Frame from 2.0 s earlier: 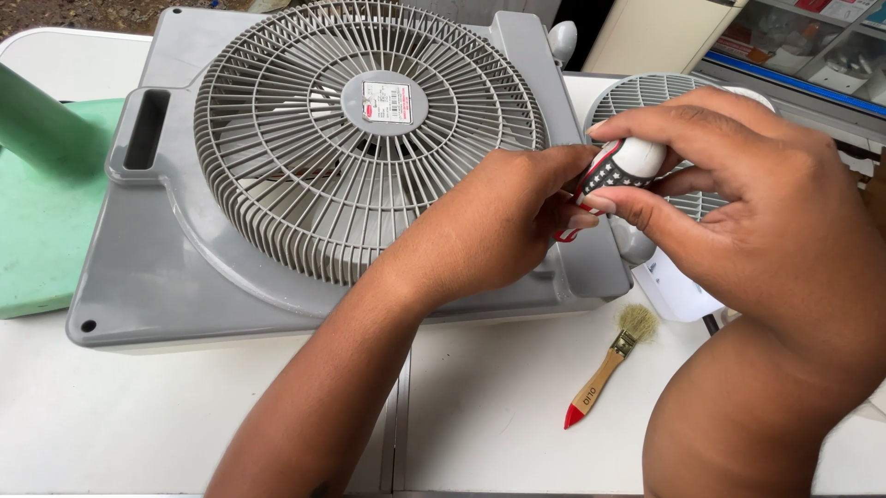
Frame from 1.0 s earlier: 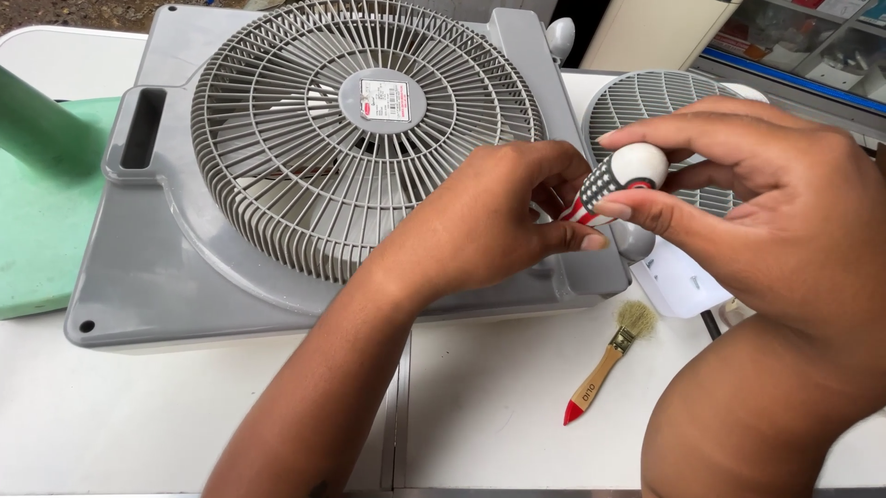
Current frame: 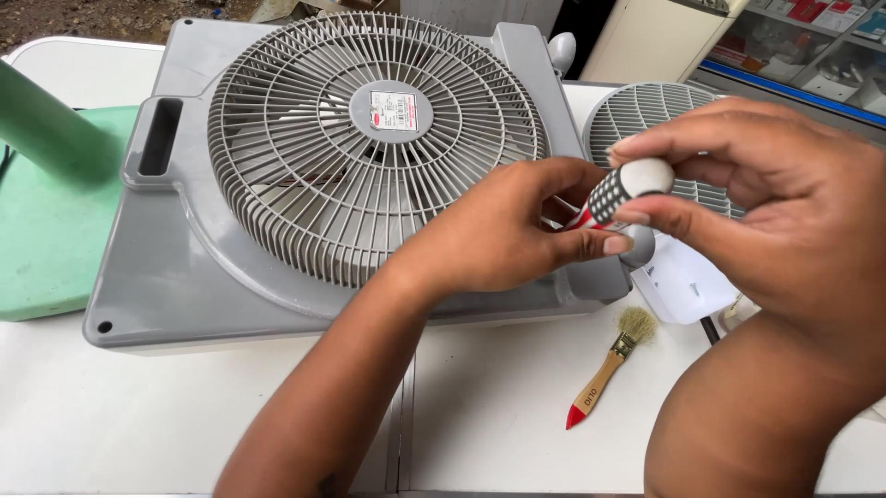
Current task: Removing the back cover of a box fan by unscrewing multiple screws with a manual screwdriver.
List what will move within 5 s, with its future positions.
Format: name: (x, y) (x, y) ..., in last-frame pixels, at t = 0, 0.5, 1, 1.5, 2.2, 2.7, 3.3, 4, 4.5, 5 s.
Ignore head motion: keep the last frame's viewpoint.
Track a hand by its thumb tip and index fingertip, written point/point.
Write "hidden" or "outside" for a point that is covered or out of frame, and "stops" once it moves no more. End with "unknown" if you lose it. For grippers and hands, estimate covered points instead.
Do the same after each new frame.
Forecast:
stars-and-stripes handled screwdriver: (599, 208) (594, 203) (594, 201) (598, 199) (599, 202) (600, 198) (597, 200) (600, 201) (595, 192) (601, 189)
left hand: (624, 248)/(612, 215) (601, 236)/(616, 208) (595, 240)/(582, 215) (613, 244)/(584, 189) (602, 247)/(591, 219) (632, 247)/(570, 207) (611, 240)/(597, 220) (603, 231)/(597, 227) (599, 231)/(594, 212) (615, 231)/(591, 189)
right hand: (620, 203)/(633, 142) (633, 196)/(633, 135) (618, 208)/(625, 105) (605, 199)/(633, 118) (632, 198)/(632, 111) (611, 189)/(627, 103) (641, 201)/(623, 118) (646, 194)/(650, 98) (633, 193)/(630, 94) (610, 206)/(668, 54)

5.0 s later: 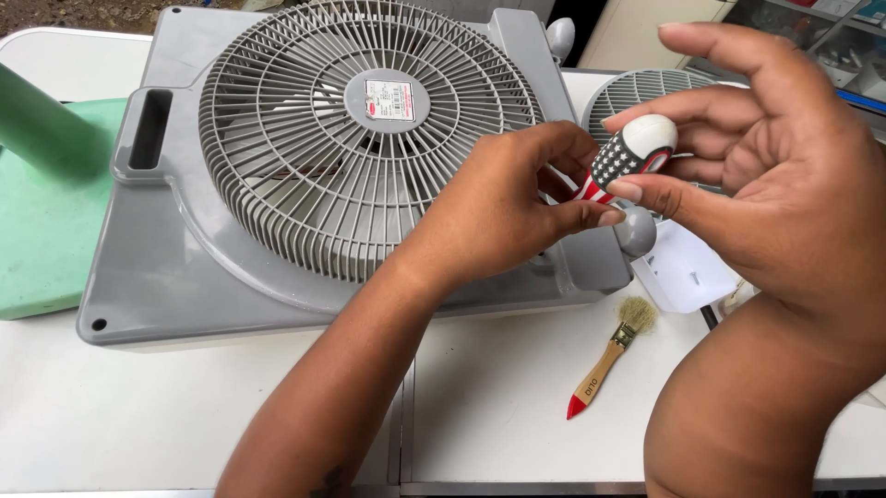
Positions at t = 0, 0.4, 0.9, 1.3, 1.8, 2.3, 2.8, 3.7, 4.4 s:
stars-and-stripes handled screwdriver: (605, 177) (611, 169) (650, 147) (722, 105) (855, 189) (696, 183) (755, 171) (744, 144) (727, 127)
small metal screw: hidden hidden hidden (556, 200) (565, 179) (603, 177) (699, 192) hidden hidden
left hand: (619, 221)/(595, 178) (624, 212)/(597, 164) (619, 222)/(610, 144) (557, 214)/(547, 219) (571, 193)/(570, 180) (613, 194)/(622, 61) (598, 205)/(585, 147) (565, 148)/(558, 153) (611, 185)/(611, 164)
right hand: (614, 195)/(675, 36) (622, 173)/(662, 86) (689, 98)/(760, 25) (862, 50)/(870, 21) outside/(853, 74) (603, 184)/(622, 172) (699, 180)/(714, 187) (773, 57)/(816, 61) (789, 31)/(798, 44)

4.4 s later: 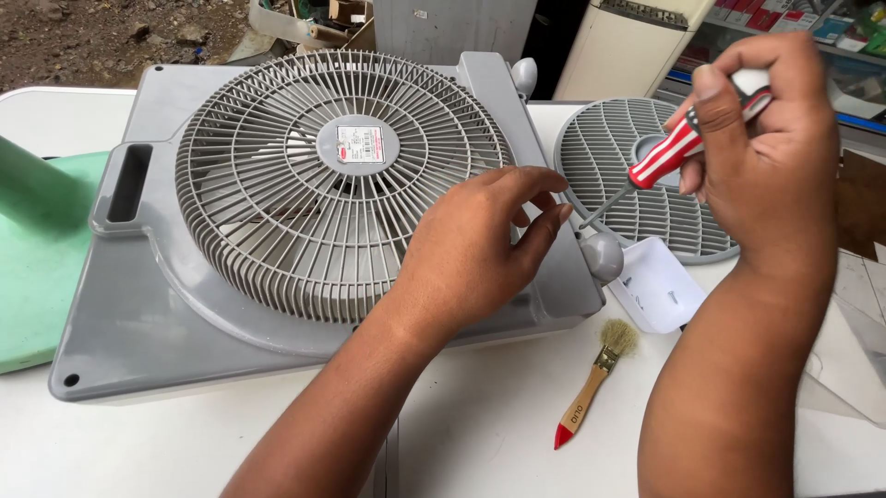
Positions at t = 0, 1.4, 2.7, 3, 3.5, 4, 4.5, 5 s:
stars-and-stripes handled screwdriver: (667, 154) (621, 189) (627, 184) (623, 184) (628, 186) (628, 185) (622, 179) (632, 180)
left hand: (562, 213)/(564, 193) (555, 219)/(549, 204) (601, 210)/(626, 203) (623, 205)/(612, 195) (643, 204)/(623, 180) (637, 205)/(615, 186) (621, 202)/(621, 168) (632, 203)/(632, 196)
right hand: (709, 67)/(720, 77) (616, 164)/(638, 147) (618, 150)/(673, 147) (614, 157)/(664, 158) (648, 165)/(663, 133) (631, 174)/(635, 129) (617, 151)/(682, 147) (643, 165)/(659, 143)

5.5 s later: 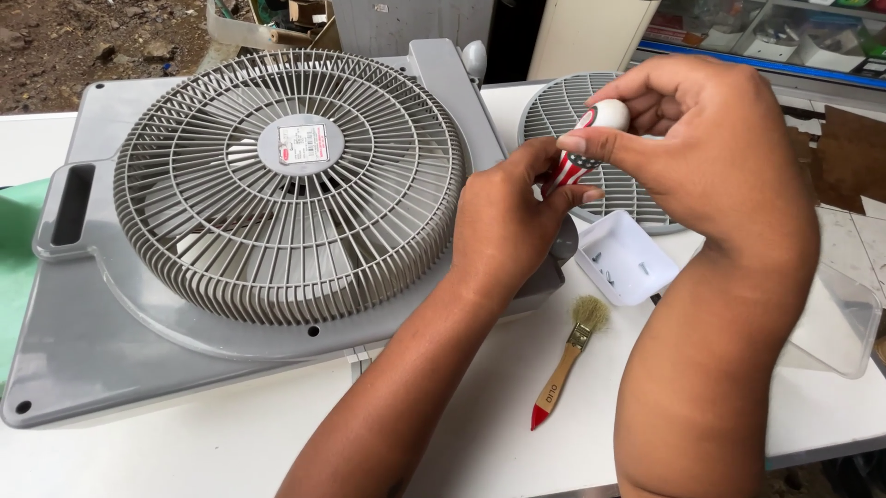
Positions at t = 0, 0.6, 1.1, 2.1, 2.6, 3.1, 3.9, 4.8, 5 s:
left hand: (599, 189)/(568, 159) (587, 181)/(562, 157) (566, 177)/(580, 153) (598, 184)/(557, 165) (595, 165)/(569, 151) (588, 169)/(569, 167) (579, 174)/(563, 160) (599, 171)/(564, 114) (594, 176)/(560, 163)
right hand: (563, 135)/(595, 113) (564, 137)/(619, 111) (577, 137)/(591, 101) (554, 130)/(606, 103) (572, 128)/(582, 69) (593, 146)/(598, 51) (571, 164)/(578, 75) (600, 136)/(597, 66) (561, 128)/(593, 70)

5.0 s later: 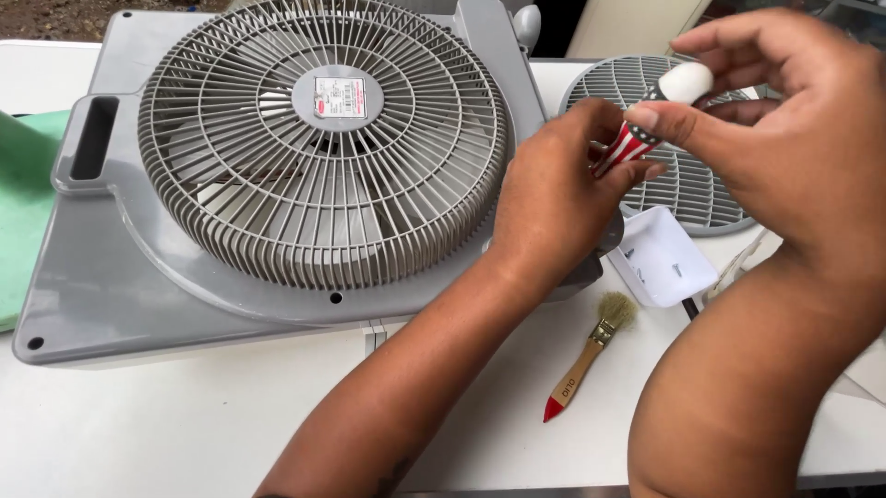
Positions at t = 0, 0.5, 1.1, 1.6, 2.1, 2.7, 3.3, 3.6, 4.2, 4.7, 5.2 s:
stars-and-stripes handled screwdriver: (630, 141) (631, 136) (629, 141) (641, 131) (632, 141) (646, 135) (631, 139) (647, 123) (635, 148) stops
left hand: (659, 165)/(622, 148) (652, 151)/(640, 115) (672, 158)/(609, 160) (649, 150)/(633, 145) (657, 168)/(611, 157) (644, 160)/(650, 143) (670, 160)/(616, 140) (643, 149)/(654, 103) (669, 172)/(608, 156) (665, 188)/(637, 123) (568, 83)/(569, 16)
right hand: (632, 107)/(679, 44) (654, 113)/(677, 41) (635, 115)/(685, 30) (688, 105)/(702, 23) (641, 95)/(720, 57) (673, 101)/(693, 64) (628, 127)/(669, 84) (669, 130)/(674, 49) (640, 133)/(674, 69) (636, 135)/(677, 67) (652, 115)/(697, 42)

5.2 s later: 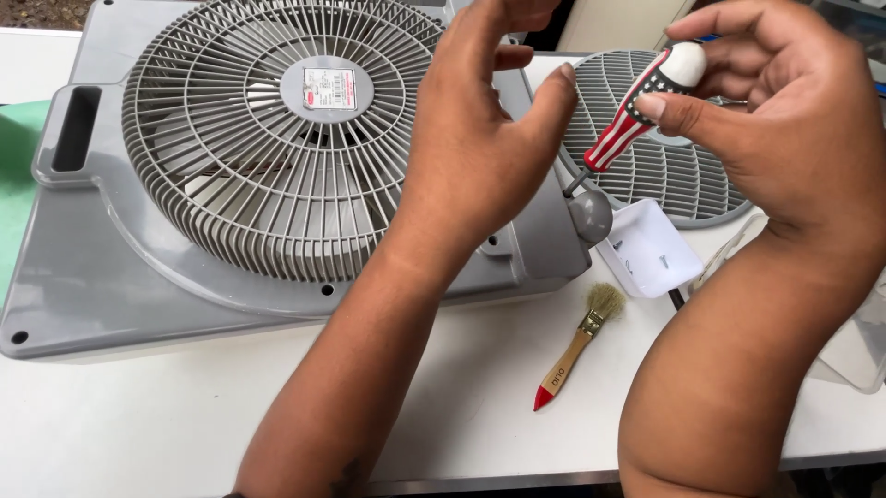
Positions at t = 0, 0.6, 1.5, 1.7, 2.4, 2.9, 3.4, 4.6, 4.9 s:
stars-and-stripes handled screwdriver: (619, 134) (697, 87) (845, 143) (751, 143) (737, 118) (732, 206) (652, 219) outside outside
small metal screw: hidden (568, 181) (576, 128) (594, 111) (656, 120) hidden hidden hidden hidden
left hand: (554, 73)/(554, 5) (545, 97)/(549, 65) (575, 134)/(571, 140) (601, 121)/(582, 128) (608, 146)/(583, 74) (562, 77)/(530, 44) (82, 219)/(53, 207) outside/(73, 295) outside/(79, 296)
right hand: (636, 106)/(680, 33) (779, 27)/outside (868, 76)/(858, 65) (658, 58)/(692, 80) (667, 120)/(676, 126) (641, 182)/(700, 193) (643, 130)/(651, 163) outside outside

